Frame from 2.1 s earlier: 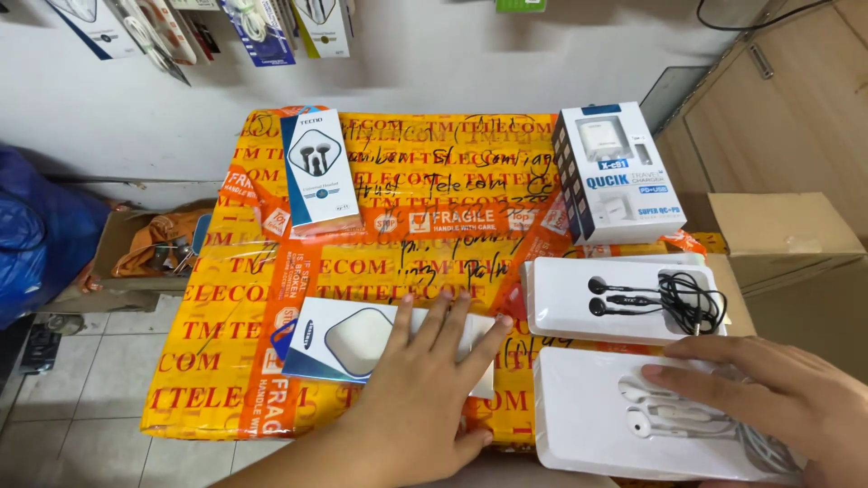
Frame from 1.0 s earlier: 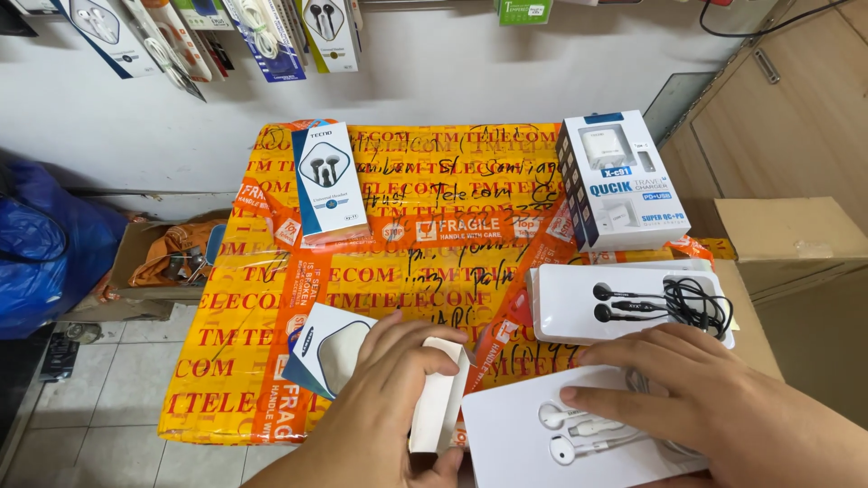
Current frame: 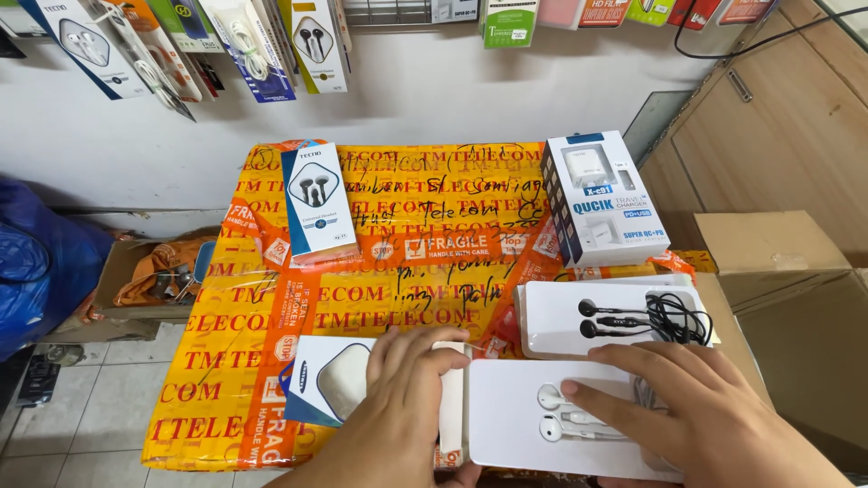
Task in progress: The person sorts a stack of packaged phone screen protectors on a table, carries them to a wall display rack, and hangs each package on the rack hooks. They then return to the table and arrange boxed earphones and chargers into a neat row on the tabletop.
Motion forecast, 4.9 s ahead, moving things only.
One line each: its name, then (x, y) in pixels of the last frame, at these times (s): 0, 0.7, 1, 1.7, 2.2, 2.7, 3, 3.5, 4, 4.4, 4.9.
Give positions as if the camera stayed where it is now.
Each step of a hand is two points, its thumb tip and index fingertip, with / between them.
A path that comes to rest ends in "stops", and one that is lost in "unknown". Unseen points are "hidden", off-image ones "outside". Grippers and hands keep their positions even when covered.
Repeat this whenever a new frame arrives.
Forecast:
Samsung earphone box (white and blue): (364, 385) (363, 381) (358, 380) (368, 372) (363, 377) (351, 390) (351, 387) (359, 393) (343, 391) (356, 422) (319, 396)
white tray with white earphones: (586, 418) (571, 405) (567, 407) (506, 414) (501, 429) (470, 437) (469, 440) (452, 445) (425, 465) (389, 455) (355, 409)
left hand: (469, 462)/(457, 361) (463, 457)/(461, 365) (451, 451)/(456, 361) (472, 457)/(477, 369) (460, 469)/(468, 384) (449, 487)/(459, 382) (445, 485)/(460, 373) (448, 466)/(478, 387) outside/(458, 399) outside/(432, 371) outside/(382, 290)
right hand: (644, 457)/(573, 388) (595, 476)/(558, 383) (593, 473)/(551, 383) (523, 474)/(500, 402) (563, 487)/(517, 434) outside/(465, 427) outside/(470, 435) (474, 460)/(478, 429) (455, 475)/(447, 442) (420, 487)/(405, 437) (401, 436)/(371, 405)

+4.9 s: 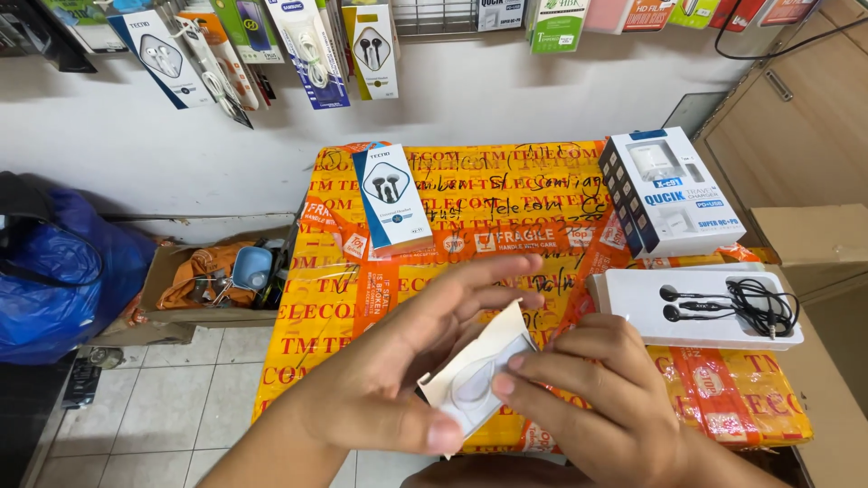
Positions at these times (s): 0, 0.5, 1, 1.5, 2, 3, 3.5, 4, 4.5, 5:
Samsung earphone box (white and blue): (468, 369) (450, 375) (488, 378) (506, 400) (516, 414) (519, 413) (515, 415) (513, 415) (551, 337) (397, 180)
left hand: (457, 431)/(522, 272) (443, 429)/(507, 280) (453, 386)/(438, 226) (502, 346)/(511, 315) (516, 347)/(528, 337) (516, 346)/(514, 336) (524, 364)/(524, 339) (525, 365)/(528, 344) (507, 327)/(511, 262) (375, 230)/(389, 199)
right hand: (523, 412)/(504, 380) (490, 382)/(532, 344) (531, 345)/(572, 299) (566, 340)/(563, 311) (570, 358)/(554, 346) (568, 372)/(552, 347) (560, 367)/(549, 350) (561, 378)/(568, 356) (583, 320)/(589, 251) (424, 238)/(418, 225)

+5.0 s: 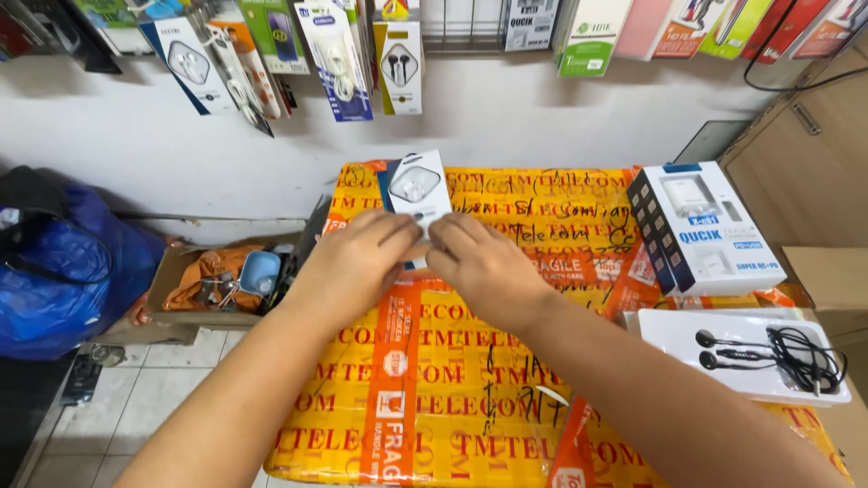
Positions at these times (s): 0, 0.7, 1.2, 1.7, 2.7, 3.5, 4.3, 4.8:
white tray with black earphones: (739, 354) (739, 354) (736, 361) (792, 394) (790, 450) (766, 429) (762, 435) (749, 449)
Samsung earphone box (white and blue): hidden hidden (737, 308) (580, 392) (584, 408) (569, 418) (561, 407) (556, 407)
left hand: (396, 256)/(413, 226) (564, 368)/(574, 293) (646, 410)/(706, 291) (494, 433)/(545, 329) (674, 466)/(688, 372) outside/(654, 397) outside/(639, 390) (675, 472)/(641, 382)
right hand: (446, 267)/(441, 253) (757, 379)/(741, 314) (778, 416)/(747, 332) (840, 446)/(811, 357) outside/(801, 401) (848, 484)/(783, 390) outside/(797, 406) outside/(783, 426)

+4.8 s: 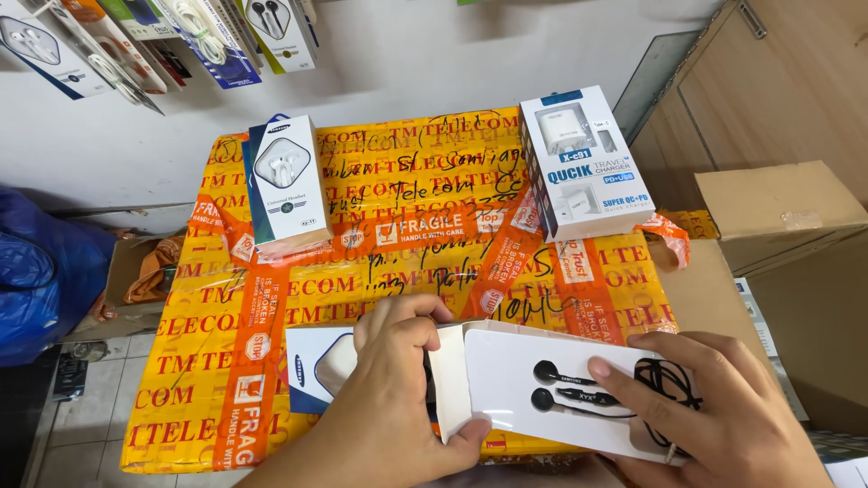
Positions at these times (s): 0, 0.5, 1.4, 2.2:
white tray with black earphones: (576, 392) (538, 393) (528, 402) (508, 418)
Samsung earphone box (white and blue): (366, 373) (380, 377) (376, 383) (373, 391)
left hand: (484, 425)/(437, 340) (504, 443)/(471, 354) (499, 451)/(471, 361) outside/(472, 369)
right hand: (618, 441)/(598, 368) (571, 441)/(544, 366) (565, 414)/(569, 377) (530, 486)/(503, 426)

